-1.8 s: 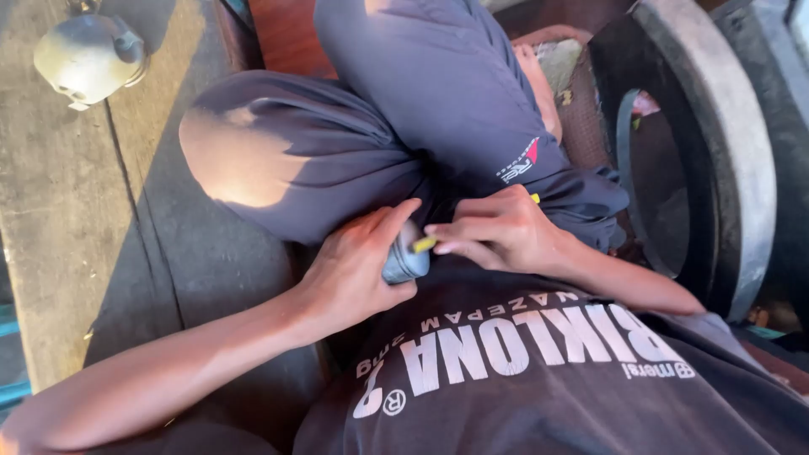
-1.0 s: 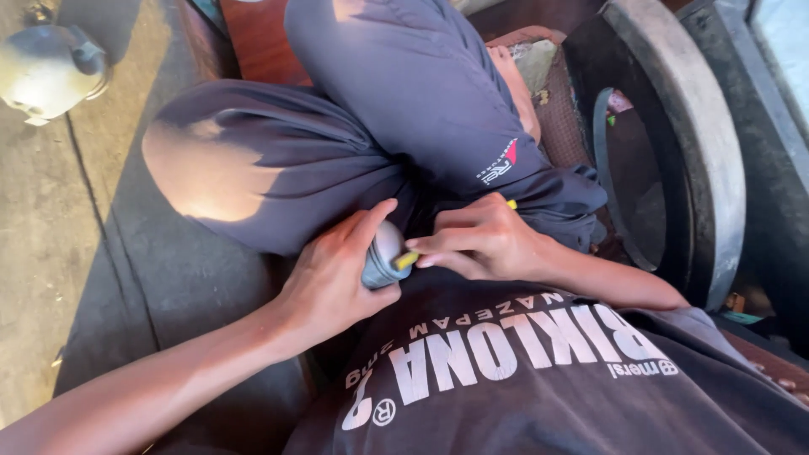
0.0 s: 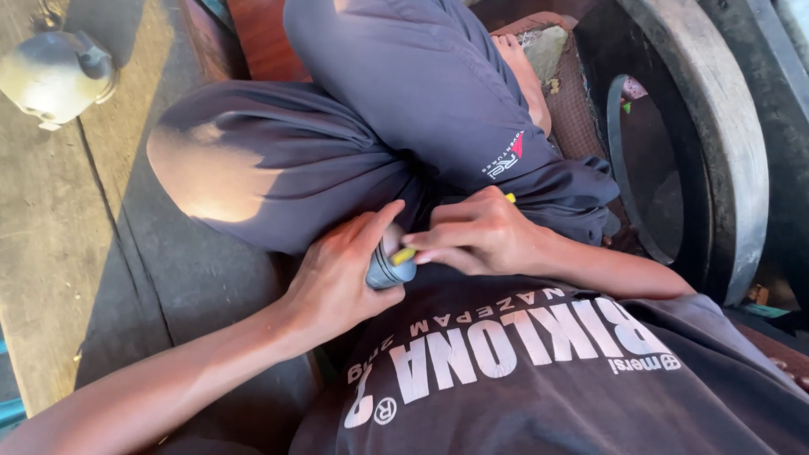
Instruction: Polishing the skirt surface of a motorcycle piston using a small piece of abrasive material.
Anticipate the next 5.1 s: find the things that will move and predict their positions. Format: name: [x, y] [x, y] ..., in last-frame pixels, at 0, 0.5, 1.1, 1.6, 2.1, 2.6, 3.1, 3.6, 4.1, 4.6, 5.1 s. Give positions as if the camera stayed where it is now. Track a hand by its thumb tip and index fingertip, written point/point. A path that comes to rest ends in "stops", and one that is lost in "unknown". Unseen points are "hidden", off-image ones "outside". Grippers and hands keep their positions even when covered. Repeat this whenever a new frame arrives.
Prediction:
yellow toothbrush-like polishing tool: [404, 255] [408, 248] [404, 271] [422, 247] [402, 284] [419, 261] [402, 281] [412, 273] [411, 276] [394, 285] [420, 263]
right hand: [418, 255]/[409, 247] [422, 249]/[421, 246] [419, 264]/[431, 264] [436, 245]/[456, 243] [415, 278]/[424, 270] [434, 259]/[442, 252] [413, 272]/[425, 266] [428, 268]/[434, 260] [426, 272]/[430, 262] [410, 274]/[412, 273] [432, 262]/[434, 252]

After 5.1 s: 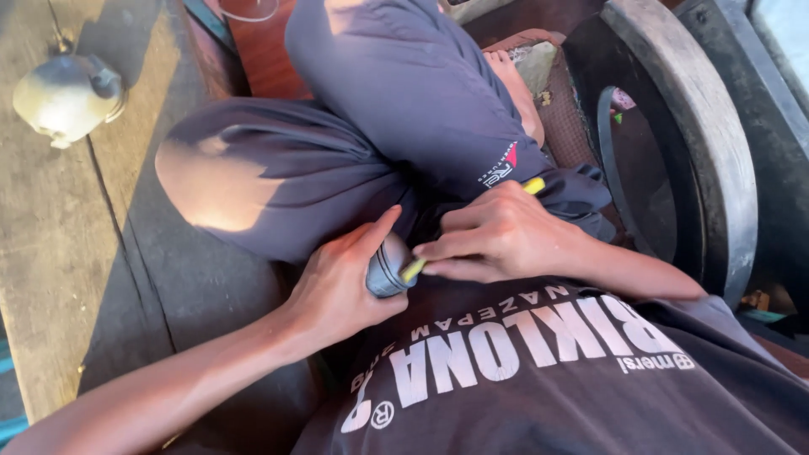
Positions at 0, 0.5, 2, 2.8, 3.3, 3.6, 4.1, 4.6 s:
yellow toothbrush-like polishing tool: [415, 268] [400, 278] [400, 291] [404, 268] [387, 288] [409, 252] [408, 255] [418, 269]
left hand: [394, 296]/[395, 206] [394, 296]/[398, 207] [401, 297]/[409, 215] [397, 302]/[407, 218] [396, 301]/[409, 224] [402, 296]/[408, 216] [403, 290]/[406, 222] [401, 282]/[390, 191]
right hand: [427, 266]/[429, 256] [415, 272]/[415, 263] [415, 286]/[405, 279] [416, 266]/[408, 261] [401, 282]/[394, 276] [420, 252]/[414, 249] [420, 259]/[420, 254] [429, 270]/[420, 260]

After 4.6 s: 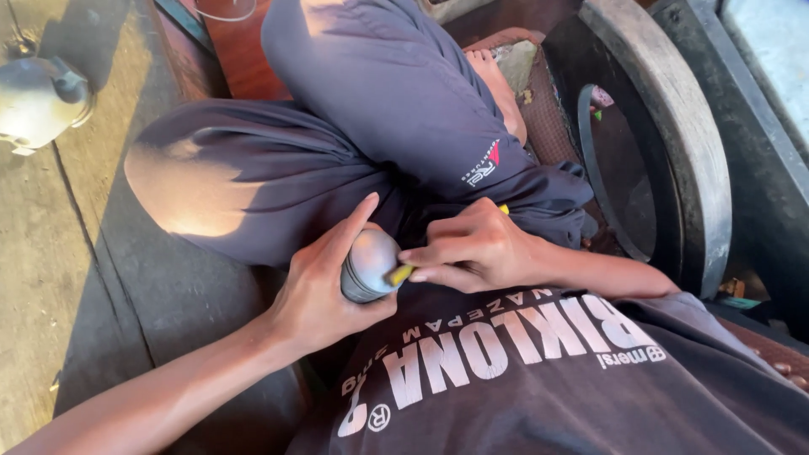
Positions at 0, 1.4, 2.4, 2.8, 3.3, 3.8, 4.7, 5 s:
yellow toothbrush-like polishing tool: [402, 273] [387, 283] [379, 261] [380, 273] [382, 274] [378, 275] [380, 244] [380, 246]
right hand: [412, 274]/[404, 263] [401, 281]/[398, 273] [394, 265]/[398, 260] [395, 272]/[388, 262] [396, 274]/[395, 266] [394, 271]/[391, 262] [399, 249]/[391, 235] [395, 248]/[392, 241]

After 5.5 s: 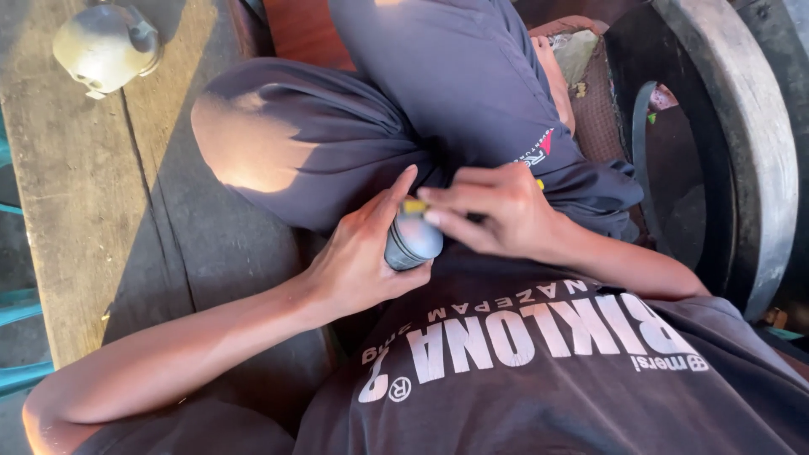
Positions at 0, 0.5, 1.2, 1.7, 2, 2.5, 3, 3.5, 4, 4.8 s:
grey metal piston: [412, 238] [408, 237] [399, 224] [409, 226] [413, 224] [411, 232] [413, 228] [412, 230] [405, 221] [414, 233]
yellow toothbrush-like polishing tool: [416, 206] [418, 226] [453, 213] [434, 199] [434, 205] [427, 230] [434, 215] [439, 204] [422, 245] [423, 230]
left hand: [421, 261]/[410, 166] [422, 262]/[408, 165] [421, 237]/[410, 164] [445, 279]/[420, 175] [448, 277]/[423, 164] [441, 277]/[422, 162] [428, 266]/[425, 167] [429, 266]/[422, 176] [435, 259]/[407, 176] [419, 269]/[435, 176]
right hand: [433, 214]/[426, 208] [436, 230]/[428, 221] [454, 211]/[449, 191] [452, 202]/[451, 200] [450, 210]/[466, 217] [444, 227]/[447, 231] [448, 218]/[462, 228] [458, 205]/[454, 212] [442, 241]/[440, 244] [439, 231]/[456, 238]

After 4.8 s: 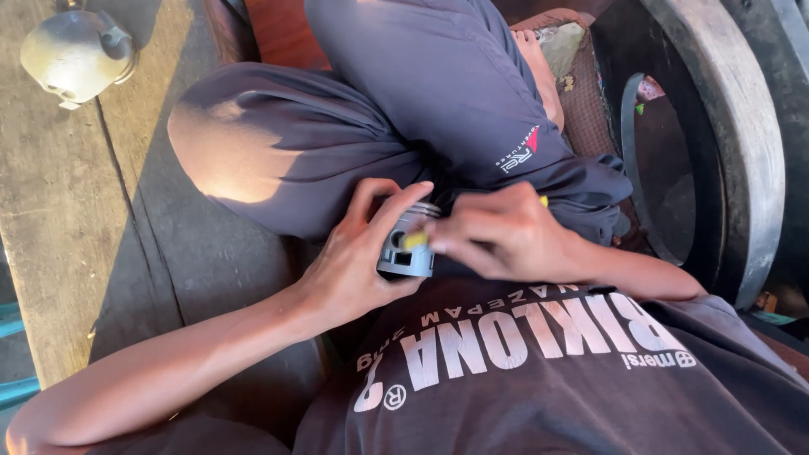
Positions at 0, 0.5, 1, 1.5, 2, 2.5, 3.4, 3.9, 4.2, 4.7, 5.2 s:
left hand: [415, 276]/[427, 183] [413, 278]/[426, 198] [411, 279]/[424, 200] [415, 281]/[425, 199] [420, 281]/[426, 198] [421, 279]/[422, 196] [430, 273]/[412, 190] [435, 277]/[410, 193] [438, 279]/[406, 198] [444, 274]/[415, 181] [438, 267]/[408, 187]

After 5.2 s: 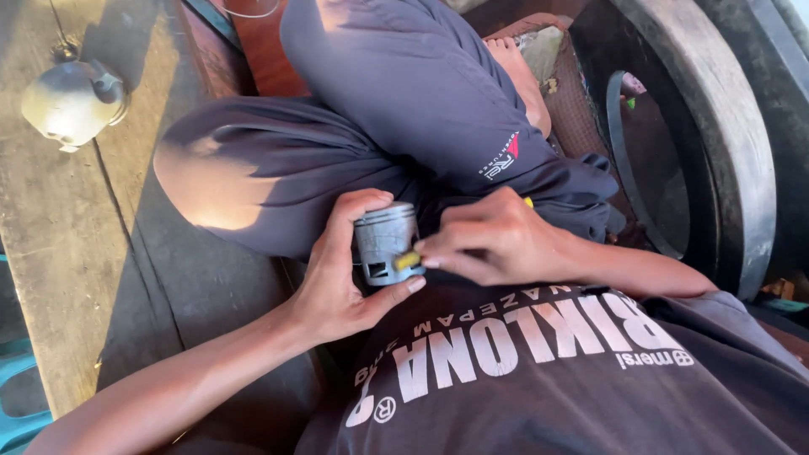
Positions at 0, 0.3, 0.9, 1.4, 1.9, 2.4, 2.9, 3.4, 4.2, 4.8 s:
grey metal piston: [387, 244] [392, 250] [384, 253] [389, 257] [392, 263] [396, 259] [396, 260] [400, 267] [396, 260] [396, 261]
yellow toothbrush-like polishing tool: [408, 260] [416, 221] [404, 270] [402, 274] [404, 277] [408, 248] [415, 246] [415, 222] [412, 232] [407, 238]
left hand: [422, 278]/[388, 203] [426, 286]/[390, 209] [421, 281]/[392, 211] [423, 286]/[407, 214] [421, 297]/[414, 216] [423, 297]/[402, 214] [423, 301]/[409, 203] [428, 307]/[411, 209] [424, 294]/[404, 215] [422, 295]/[407, 217]
right hand: [424, 257]/[432, 259] [434, 221]/[432, 227] [420, 264]/[430, 266] [419, 267]/[425, 267] [421, 272]/[431, 276] [423, 250]/[442, 258] [427, 251]/[440, 255] [434, 223]/[436, 230] [427, 237]/[446, 245] [421, 236]/[439, 248]

